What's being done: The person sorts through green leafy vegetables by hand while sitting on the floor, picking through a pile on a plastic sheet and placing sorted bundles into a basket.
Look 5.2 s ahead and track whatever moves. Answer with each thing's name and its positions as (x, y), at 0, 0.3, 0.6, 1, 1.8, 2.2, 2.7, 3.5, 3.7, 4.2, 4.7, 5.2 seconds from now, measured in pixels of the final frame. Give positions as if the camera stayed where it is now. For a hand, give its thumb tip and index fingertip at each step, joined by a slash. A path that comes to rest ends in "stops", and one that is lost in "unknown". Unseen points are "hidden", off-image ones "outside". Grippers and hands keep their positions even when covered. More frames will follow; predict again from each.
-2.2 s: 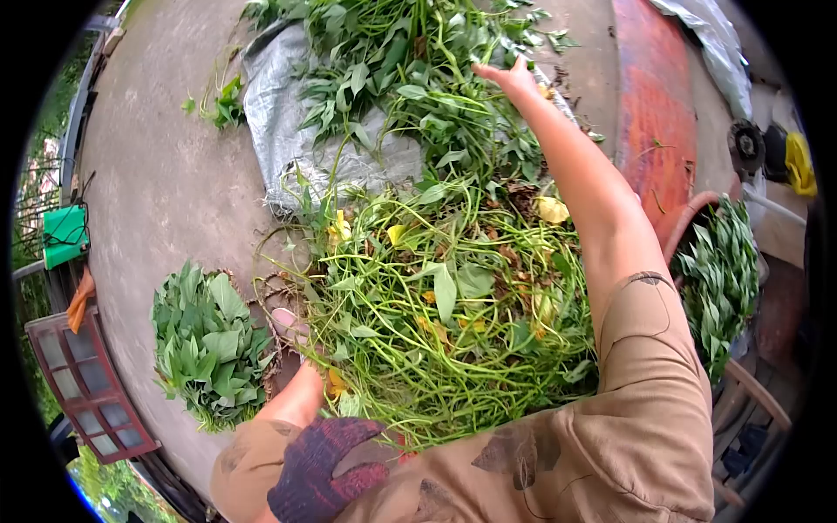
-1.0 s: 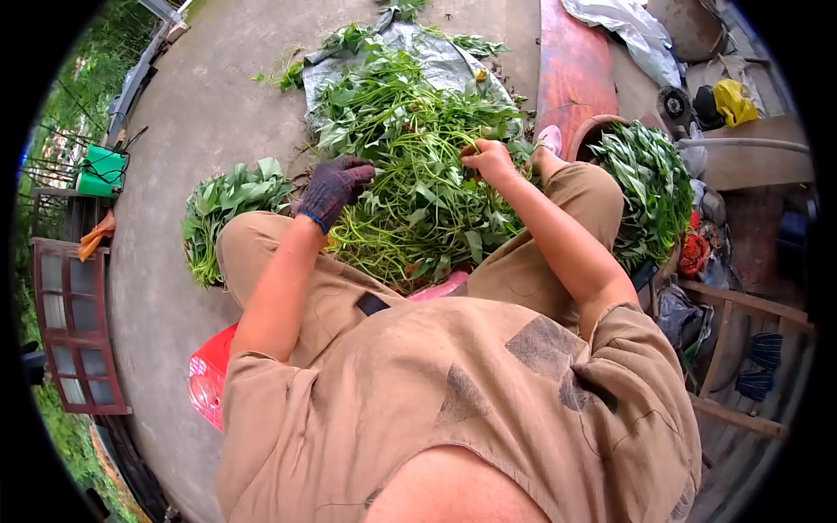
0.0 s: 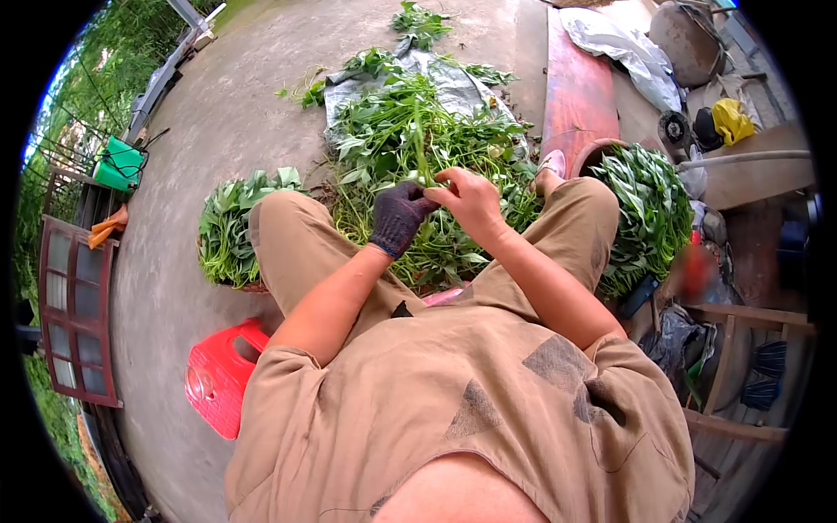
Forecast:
bunch of trimmed leafy shoots: hidden hidden hidden hidden hidden hidden hidden hidden hidden hidden (421, 225) (385, 219)
long leafy vine stem: (426, 177) (484, 165) (469, 182) (426, 184) (430, 181) (437, 175) (435, 196) (439, 193) (440, 197) (441, 190) (448, 194) (479, 185)
left hand: (436, 200)/(426, 199) (416, 256)/(416, 245) (392, 185)/(393, 176) (387, 170)/(393, 166) (407, 165)/(409, 167) (433, 177)/(437, 179) (411, 182)/(407, 191) (434, 188)/(437, 195) (436, 194)/(431, 201) (436, 194)/(439, 202) (431, 196)/(437, 206) (391, 198)/(394, 206)
right hand: (434, 193)/(445, 188) (487, 171)/(484, 167) (471, 187)/(461, 185) (448, 201)/(446, 194) (440, 204)/(442, 205) (448, 197)/(445, 203) (455, 207)/(450, 212) (445, 203)/(444, 205) (447, 205)/(445, 208) (447, 203)/(444, 184) (452, 181)/(443, 171) (481, 178)/(486, 185)

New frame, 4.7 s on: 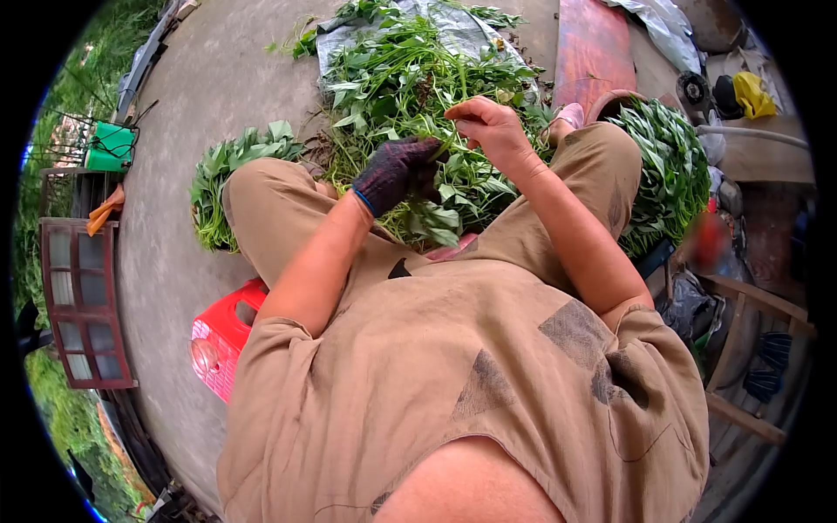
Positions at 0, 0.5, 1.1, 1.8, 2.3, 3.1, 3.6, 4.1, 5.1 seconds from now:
bunch of trimmed leafy shoots: (421, 177) (377, 172) (268, 160) (288, 159) (288, 152) (397, 175) (415, 189) (402, 165) (351, 137)
long leafy vine stem: (451, 141) (487, 131) hidden hidden hidden hidden hidden hidden hidden
long leafy vine stem: hidden hidden hidden (397, 136) outside (413, 125) (427, 136) (493, 151) hidden
left hand: (432, 144)/(439, 154) (383, 148)/(387, 157) (242, 129)/(260, 126) (268, 124)/(288, 124) (286, 119)/(294, 117) (426, 132)/(422, 137) (438, 159)/(436, 157) (401, 126)/(411, 136) (357, 116)/(368, 113)
right hand: (455, 126)/(445, 115) (489, 123)/(495, 131) (387, 109)/(412, 111) (408, 142)/(400, 144) (418, 22)/(412, 14) (443, 149)/(442, 151) (451, 149)/(446, 145) (480, 135)/(485, 133) (547, 62)/(543, 45)

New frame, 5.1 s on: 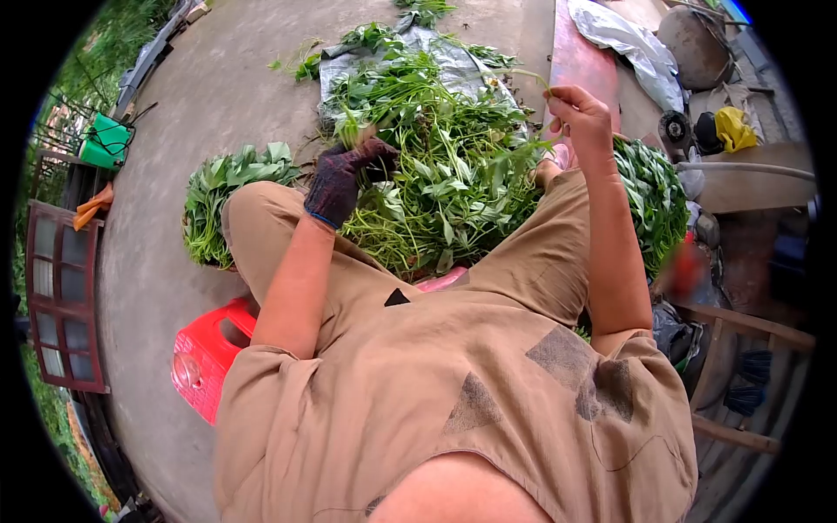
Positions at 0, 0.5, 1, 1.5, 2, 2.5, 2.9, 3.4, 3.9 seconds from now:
bunch of trimmed leafy shoots: (364, 167) (396, 176) (396, 192) (331, 184) (284, 177) (280, 186) (297, 184) (296, 194) (298, 191)
leafy green sprig: hidden hidden hidden hidden hidden hidden (479, 137) (527, 127) (587, 20)
left hand: (372, 148)/(381, 147) (417, 164)/(416, 154) (409, 174)/(409, 181) (340, 172)/(342, 172) (285, 149)/(292, 149) (274, 151)/(282, 159) (283, 151)/(297, 150) stops
right hand: (546, 111)/(544, 95) (453, 136)/(445, 106) (430, 153)/(433, 154) (369, 155)/(375, 149) (344, 106)/(340, 114) (434, 187)/(444, 174) (462, 134)/(468, 132) (512, 94)/(509, 100) outside

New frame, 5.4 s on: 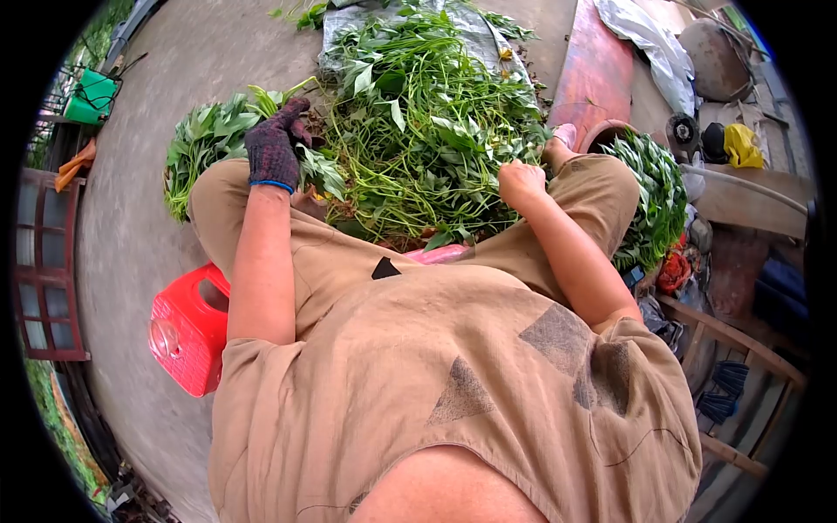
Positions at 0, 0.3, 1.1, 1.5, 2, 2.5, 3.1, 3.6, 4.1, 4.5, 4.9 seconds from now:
bunch of trimmed leafy shoots: (298, 144) (302, 146) (319, 118) (362, 116) (426, 147) (423, 170) (384, 116) (444, 163) (382, 120) (442, 178) (440, 175)
branched leafy vine stem: (494, 177) (499, 176) (473, 42) (483, 106) (474, 133) (465, 132) (491, 159) (491, 142) (487, 156) (472, 146) (466, 132)
left hand: (297, 104)/(304, 106) (307, 106)/(313, 108) (339, 94)/(340, 103) (393, 100)/(388, 100) (461, 123)/(457, 128) (443, 141)/(453, 151) (412, 102)/(403, 87) (471, 156)/(463, 162) (406, 112)/(398, 110) (477, 164)/(476, 152) (472, 170)/(468, 173)
right hand: (508, 183)/(509, 182) (517, 185)/(516, 184) (524, 86)/(528, 80) (511, 118)/(514, 112) (480, 140)/(491, 143) (480, 138)/(475, 117) (510, 132)/(510, 142) (499, 129)/(503, 132) (510, 128)/(508, 137) (476, 145)/(473, 151) (473, 132)/(472, 119)

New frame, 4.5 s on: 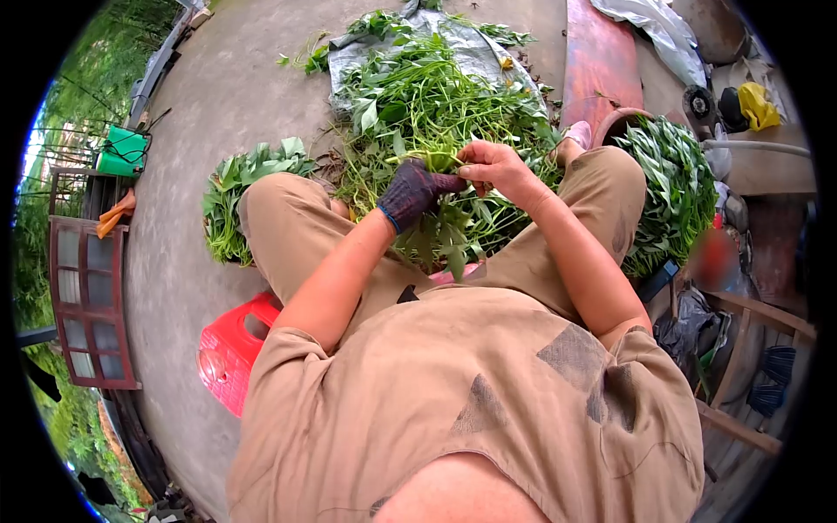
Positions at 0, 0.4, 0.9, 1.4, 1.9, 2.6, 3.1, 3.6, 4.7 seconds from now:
bunch of trimmed leafy shoots: (434, 203) (434, 198) (431, 216) (395, 191) (428, 215) (323, 182) (342, 172) (360, 169) (351, 170)
left hand: (464, 184)/(464, 172) (462, 190)/(461, 193) (463, 186)/(464, 190) (400, 150)/(399, 156) (457, 202)/(451, 197) (325, 159)/(328, 157) (330, 151)/(345, 147) (362, 140)/(374, 137) (350, 131)/(362, 134)
right hand: (461, 166)/(460, 172) (454, 155)/(453, 141) (487, 130)/(487, 142) (520, 124)/(522, 134) (493, 132)/(495, 144) (455, 191)/(459, 191) (643, 198)/(645, 209) (662, 272)/(666, 267) (658, 288)/(656, 284)

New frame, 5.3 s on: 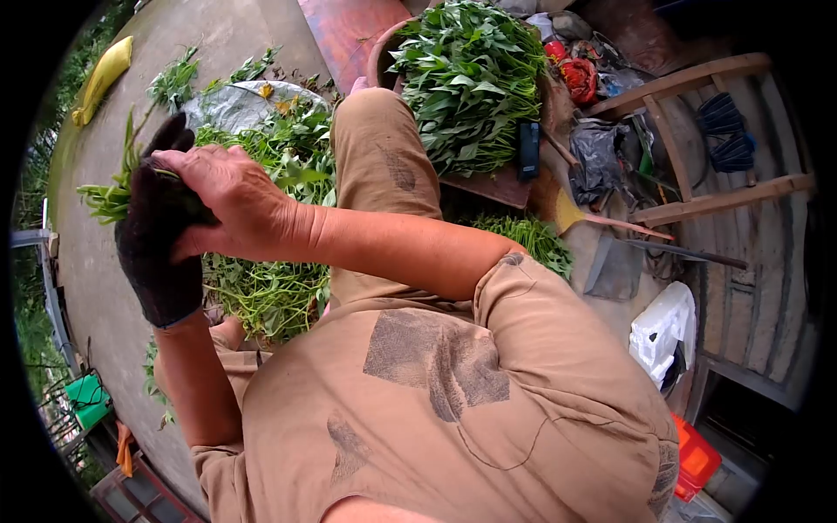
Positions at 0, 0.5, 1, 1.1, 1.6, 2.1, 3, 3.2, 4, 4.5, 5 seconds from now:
bunch of trimmed leafy shoots: (163, 194) (496, 132) (533, 265) (507, 258) (507, 258) (507, 258) hidden hidden hidden hidden hidden
long leafy vine stem: hidden hidden hidden hidden hidden hidden (242, 185) (232, 211) (154, 168) (211, 249) (231, 246)
left hand: (157, 190)/(173, 153) (247, 196)/(261, 176) (214, 231)/(227, 222) (219, 237)/(230, 229) (227, 271)/(221, 264) (268, 248)/(263, 242) (245, 209)/(244, 211) (234, 216)/(231, 222) (139, 303)/(135, 299) (200, 255)/(173, 234) (199, 248)/(201, 239)
right hand: (182, 253)/(164, 161) (494, 138)/(502, 123) (528, 252)/(534, 248) (514, 258)/(526, 255) (511, 261)/(524, 257) (314, 64)/(314, 61) (248, 176)/(253, 175) (231, 206)/(247, 204) (205, 181)/(212, 172) (245, 266)/(258, 266) (257, 262)/(272, 263)

